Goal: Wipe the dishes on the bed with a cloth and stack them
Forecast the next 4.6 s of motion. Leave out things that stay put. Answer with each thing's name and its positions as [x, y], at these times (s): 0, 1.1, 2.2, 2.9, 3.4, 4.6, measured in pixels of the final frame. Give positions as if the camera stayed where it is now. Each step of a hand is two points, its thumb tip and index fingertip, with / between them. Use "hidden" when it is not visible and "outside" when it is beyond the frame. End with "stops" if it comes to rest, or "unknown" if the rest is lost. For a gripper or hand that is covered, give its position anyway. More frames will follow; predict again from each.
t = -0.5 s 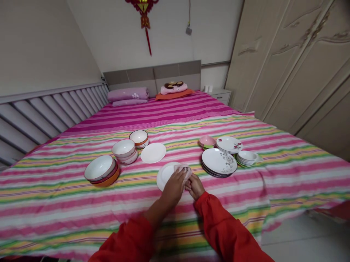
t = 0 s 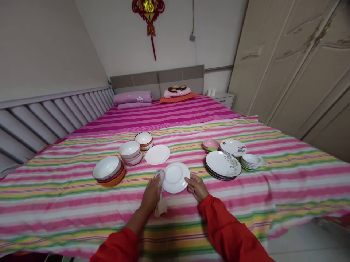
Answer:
pale wiping cloth: [161, 194] [160, 195] [160, 196] [160, 187] [161, 196] [186, 169]
white plate with floral pattern: [176, 178] [221, 163] stops
plain white plate: [157, 154] [157, 154] [157, 154] [157, 156] [167, 162] [177, 177]
left hand: [160, 185]/[163, 177] [158, 184]/[159, 175] [157, 183]/[158, 176] [159, 187]/[159, 178] [157, 187]/[157, 178] [187, 177]/[187, 167]
right hand: [186, 177]/[191, 181] [232, 178]/[221, 173] unknown

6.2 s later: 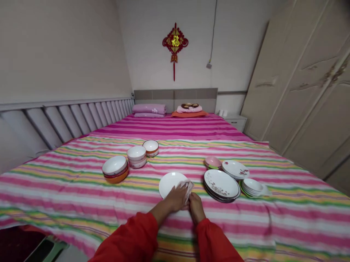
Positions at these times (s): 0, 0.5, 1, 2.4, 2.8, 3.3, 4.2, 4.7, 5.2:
pale wiping cloth: [186, 189] [168, 182] [187, 185] [163, 183] [160, 190] [162, 196] [157, 176] [161, 184] [164, 196]
left hand: [187, 197]/[191, 186] [167, 191]/[172, 181] [187, 192]/[189, 182] [161, 190]/[163, 180] [167, 181]/[165, 177] [165, 188]/[164, 189] [154, 176]/[154, 164] [160, 173]/[166, 168] [186, 189]/[184, 178]

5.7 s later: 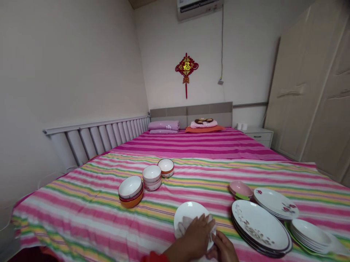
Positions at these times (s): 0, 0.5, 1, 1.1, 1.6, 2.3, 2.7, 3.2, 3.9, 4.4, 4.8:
pale wiping cloth: [189, 226] [169, 234] [181, 213] [173, 213] [174, 238] [175, 237] [186, 210] [170, 238] [193, 230] [182, 229] [193, 225]
left hand: [212, 242]/[215, 221] [191, 240]/[196, 223] [202, 216]/[203, 203] [193, 215]/[195, 202] [201, 253]/[205, 235] [180, 199]/[182, 202] [209, 205]/[212, 204] [194, 239]/[201, 229] [222, 236]/[227, 230] [187, 209]/[190, 203] [221, 228]/[226, 227]
right hand: [210, 231]/[208, 234] [210, 231]/[208, 234] [211, 229]/[209, 234] [211, 229]/[209, 234] [211, 229]/[210, 234] [214, 232]/[210, 228] [214, 229]/[213, 231] [214, 229]/[213, 234] [214, 231]/[216, 236] [214, 228]/[213, 234] [212, 230]/[217, 239]

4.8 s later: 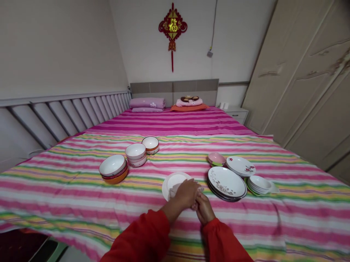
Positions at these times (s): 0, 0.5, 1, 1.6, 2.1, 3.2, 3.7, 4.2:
pale wiping cloth: [176, 191] [154, 203] [156, 204] [156, 204] [152, 195] [153, 194] [151, 194] [167, 169]
plain white plate: [178, 188] [178, 180] [222, 177] [227, 181] stops
small orange bowl with white inside: [150, 143] [150, 143] [150, 143] [150, 143] [150, 143] [157, 139] [173, 168] [173, 176]
left hand: [198, 189]/[202, 188] [154, 189]/[157, 181] [154, 189]/[157, 181] [154, 190]/[158, 182] [146, 181]/[147, 175] [148, 182]/[151, 177] [145, 181]/[147, 176] [165, 166]/[167, 163]
right hand: [191, 192]/[194, 197] [189, 189]/[187, 188] [240, 199]/[226, 188] [243, 205]/[231, 190] [176, 164]/[178, 171] [161, 142]/[159, 142] [175, 178]/[176, 170] [175, 181]/[178, 172]

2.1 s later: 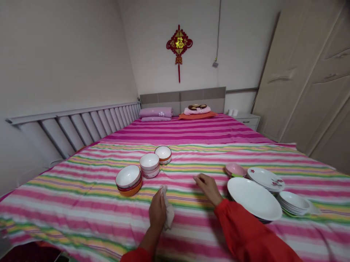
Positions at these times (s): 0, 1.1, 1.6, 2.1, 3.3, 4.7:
pale wiping cloth: [168, 210] [170, 209] [167, 209] [184, 181] [187, 201] [189, 190]
small orange bowl with white inside: [163, 154] [170, 149] [190, 181] [191, 189] [185, 193] [193, 194]
left hand: [161, 194]/[162, 187] [163, 195]/[166, 189] [161, 194]/[162, 188] [182, 178]/[184, 175] [187, 200]/[186, 203] [182, 188]/[186, 178]
right hand: [194, 176]/[196, 184] [174, 152]/[172, 152] [193, 191]/[193, 182] [193, 195]/[194, 184] [193, 196]/[193, 184] [194, 199]/[196, 184]

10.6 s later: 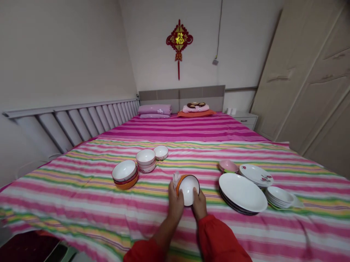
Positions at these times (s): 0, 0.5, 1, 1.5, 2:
pale wiping cloth: [176, 180] [172, 177] [185, 213] [174, 186] [175, 181]
left hand: [181, 189]/[175, 178] [173, 185]/[174, 174] [181, 194]/[176, 186] [179, 191]/[177, 183] [174, 192]/[173, 178]

